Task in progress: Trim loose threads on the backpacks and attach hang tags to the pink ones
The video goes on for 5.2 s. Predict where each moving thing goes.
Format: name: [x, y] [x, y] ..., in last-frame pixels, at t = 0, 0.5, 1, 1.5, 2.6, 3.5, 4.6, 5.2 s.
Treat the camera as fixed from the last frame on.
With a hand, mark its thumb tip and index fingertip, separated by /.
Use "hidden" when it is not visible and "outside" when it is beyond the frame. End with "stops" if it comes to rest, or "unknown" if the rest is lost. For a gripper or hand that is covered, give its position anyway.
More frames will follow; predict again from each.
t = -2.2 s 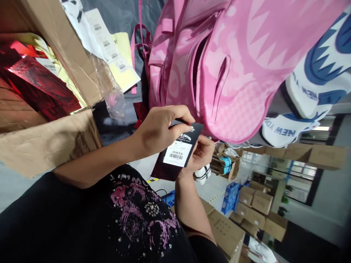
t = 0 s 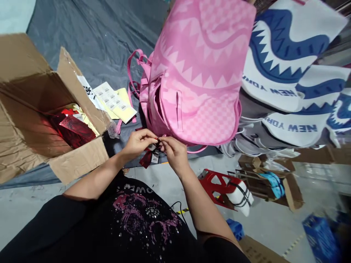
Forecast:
black hang tag with barcode: [153, 150] [151, 149] [149, 150] [155, 152] [148, 149] [151, 149] [142, 136] [153, 138]
left hand: [157, 139]/[157, 138] [153, 141]/[157, 142] [154, 142]/[155, 143] [155, 147]/[154, 147] [153, 142]/[151, 140] [155, 146]/[154, 143] [133, 135]/[138, 125] [44, 115]/[35, 107]
right hand: [163, 141]/[157, 140] [161, 144]/[154, 145] [160, 145]/[155, 145] [162, 145]/[157, 146] [161, 142]/[160, 141] [160, 142]/[158, 142] [153, 150]/[153, 135] [123, 119]/[121, 118]

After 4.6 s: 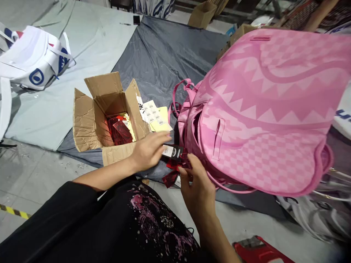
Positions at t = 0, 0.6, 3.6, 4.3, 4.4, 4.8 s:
black hang tag with barcode: [172, 153] [183, 158] hidden hidden hidden hidden
small open cardboard box: [112, 123] [114, 121] [126, 148] [134, 159] [137, 166] outside
yellow barcode sticker sheets: [155, 118] [156, 115] [136, 144] [135, 160] [138, 169] outside
left hand: [165, 147]/[171, 140] [112, 117]/[109, 111] [99, 141]/[100, 136] [116, 160]/[125, 148] [116, 169]/[125, 153] outside/[161, 249]
right hand: [180, 167]/[184, 154] [157, 132]/[156, 130] [125, 151]/[124, 149] [156, 178]/[171, 170] [165, 190]/[185, 188] outside

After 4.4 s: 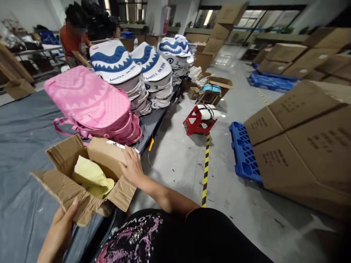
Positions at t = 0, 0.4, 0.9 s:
small open cardboard box: [90, 178] [167, 167] [219, 149]
yellow barcode sticker sheets: [92, 177] [170, 161] [217, 143]
left hand: [79, 198]/[80, 191] [168, 180]/[153, 175] [213, 143]/[205, 143]
right hand: [121, 163]/[122, 148] [186, 157]/[180, 156] [244, 150]/[228, 151]

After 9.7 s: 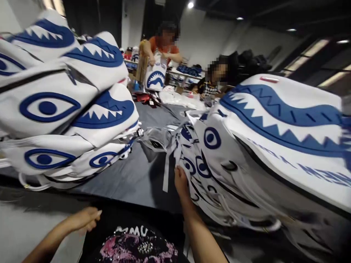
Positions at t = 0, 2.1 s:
right hand: [178, 169]/[176, 167] [161, 152]/[161, 151]

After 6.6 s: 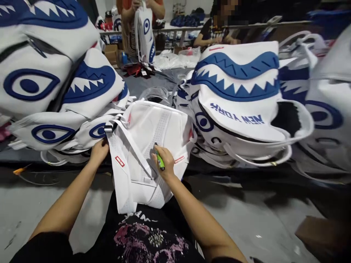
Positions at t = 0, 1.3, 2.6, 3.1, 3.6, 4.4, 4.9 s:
green thread trimming tool: [160, 159] [180, 149] [177, 168] [203, 159] [196, 158] [194, 155] [195, 151]
white and blue shark backpack: [148, 153] [152, 148] [150, 149] [148, 143] [143, 140] stops
right hand: [154, 153]/[153, 145] [173, 144]/[178, 135] [172, 163]/[173, 157] [197, 152]/[191, 155] [185, 151]/[184, 154] [184, 149]/[182, 153] [184, 147]/[183, 157]

